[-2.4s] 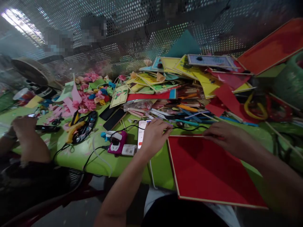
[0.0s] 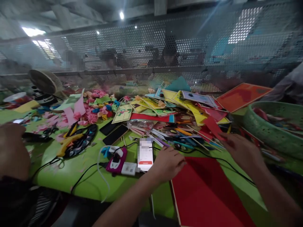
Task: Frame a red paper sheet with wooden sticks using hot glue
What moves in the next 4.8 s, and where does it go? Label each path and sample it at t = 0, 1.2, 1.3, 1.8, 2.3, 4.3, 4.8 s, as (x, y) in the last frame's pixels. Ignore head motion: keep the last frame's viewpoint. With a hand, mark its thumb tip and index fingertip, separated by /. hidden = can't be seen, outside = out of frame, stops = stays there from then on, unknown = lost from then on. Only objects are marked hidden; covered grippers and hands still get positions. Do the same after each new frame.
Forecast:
thin wooden stick: (208, 134) (190, 121) (190, 121) hidden hidden hidden hidden
thin wooden stick: hidden hidden hidden (195, 124) (236, 126) (190, 116) (198, 129)
left hand: (184, 163)/(182, 163) (183, 164)/(180, 164) (184, 164)/(180, 164) (183, 161)/(180, 162) (179, 149)/(177, 133) outside (178, 225)/(183, 208)
right hand: (220, 139)/(214, 136) (189, 127)/(191, 125) (189, 128)/(190, 124) (193, 127)/(191, 126) (264, 129)/(259, 125) (196, 114)/(201, 118) (194, 126)/(189, 122)

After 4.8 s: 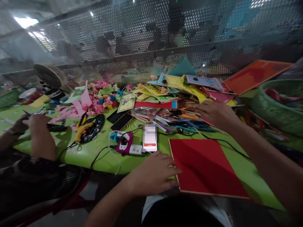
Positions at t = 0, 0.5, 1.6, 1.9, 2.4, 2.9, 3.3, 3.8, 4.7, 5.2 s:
dark blue hot glue gun: (300, 156) (300, 156) (300, 156) (300, 156) (300, 156) (300, 156) (300, 156) (300, 156) (300, 156) outside
thin wooden stick: hidden (190, 136) (184, 140) (184, 140) (186, 139) (195, 138) (194, 138) (193, 137) (195, 138) (208, 170)
left hand: (177, 187)/(182, 177) (185, 135)/(183, 137) (170, 134)/(171, 136) (170, 135)/(171, 137) (172, 138)/(173, 140) (171, 137)/(172, 139) (171, 137)/(172, 139) (172, 137)/(172, 139) (175, 134)/(178, 136) (182, 146)/(185, 151)
right hand: (196, 111)/(191, 107) (196, 137)/(185, 133) (193, 140)/(190, 141) (194, 139)/(190, 141) (198, 135)/(193, 136) (220, 138)/(219, 140) (219, 137)/(217, 140) (219, 137)/(217, 138) (251, 126)/(250, 124) outside

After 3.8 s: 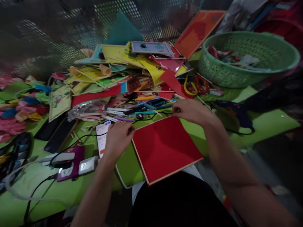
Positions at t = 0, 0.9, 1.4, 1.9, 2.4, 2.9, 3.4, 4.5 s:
dark blue hot glue gun: (236, 111) (236, 111) (239, 113) (214, 119) (169, 131) (133, 142) (131, 143) (134, 140)
thin wooden stick: (153, 123) (153, 125) (168, 158) (165, 175) (167, 180) (165, 177) stops
left hand: (132, 131)/(133, 133) (132, 129)/(136, 130) (141, 142)/(145, 145) (147, 158)/(148, 161) (148, 160)/(149, 161) stops
right hand: (176, 113)/(175, 115) (198, 96)/(197, 93) (236, 119)/(241, 115) unknown

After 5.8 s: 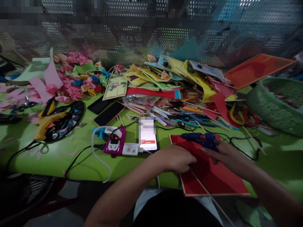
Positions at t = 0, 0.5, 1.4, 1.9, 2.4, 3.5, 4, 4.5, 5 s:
dark blue hot glue gun: (202, 139) (201, 139) (205, 140) (204, 139) (206, 140) (211, 139) (212, 138) (210, 139) (207, 138)
right hand: (199, 148)/(211, 159) (197, 147)/(205, 154) (203, 149)/(215, 161) (201, 147)/(210, 160) (204, 147)/(212, 161) (206, 148)/(217, 161) (212, 144)/(214, 156) (209, 144)/(222, 163) (207, 145)/(217, 160)

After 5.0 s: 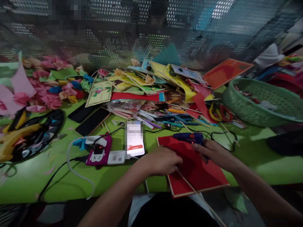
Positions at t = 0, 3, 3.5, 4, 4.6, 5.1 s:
dark blue hot glue gun: (191, 138) (200, 111) (201, 109) (201, 109) (207, 113) (209, 115)
translucent glue stick: hidden hidden (237, 115) (233, 116) (239, 118) (245, 120)
left hand: (176, 168)/(176, 170) (206, 116)/(198, 122) (208, 117)/(197, 124) (210, 120)/(200, 127) (218, 125)/(202, 129) (221, 127)/(203, 131)

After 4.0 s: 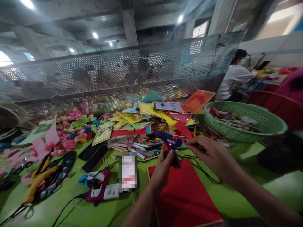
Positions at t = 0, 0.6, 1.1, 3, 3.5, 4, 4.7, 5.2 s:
dark blue hot glue gun: (169, 141) (174, 143) (176, 144) (194, 165) (184, 166) (183, 167) stops
translucent glue stick: (188, 144) (193, 146) (194, 147) (227, 162) (219, 169) (213, 164) stops
left hand: (173, 149)/(175, 155) (178, 153)/(176, 156) (181, 155)/(178, 158) (200, 213)/(199, 191) (211, 225)/(202, 191) (207, 221)/(202, 194) stops
right hand: (189, 145)/(188, 147) (189, 149)/(193, 146) (190, 148)/(194, 150) (191, 174)/(196, 176) (179, 173)/(183, 177) (178, 173)/(185, 181) (177, 174)/(183, 179) (176, 173)/(180, 176)

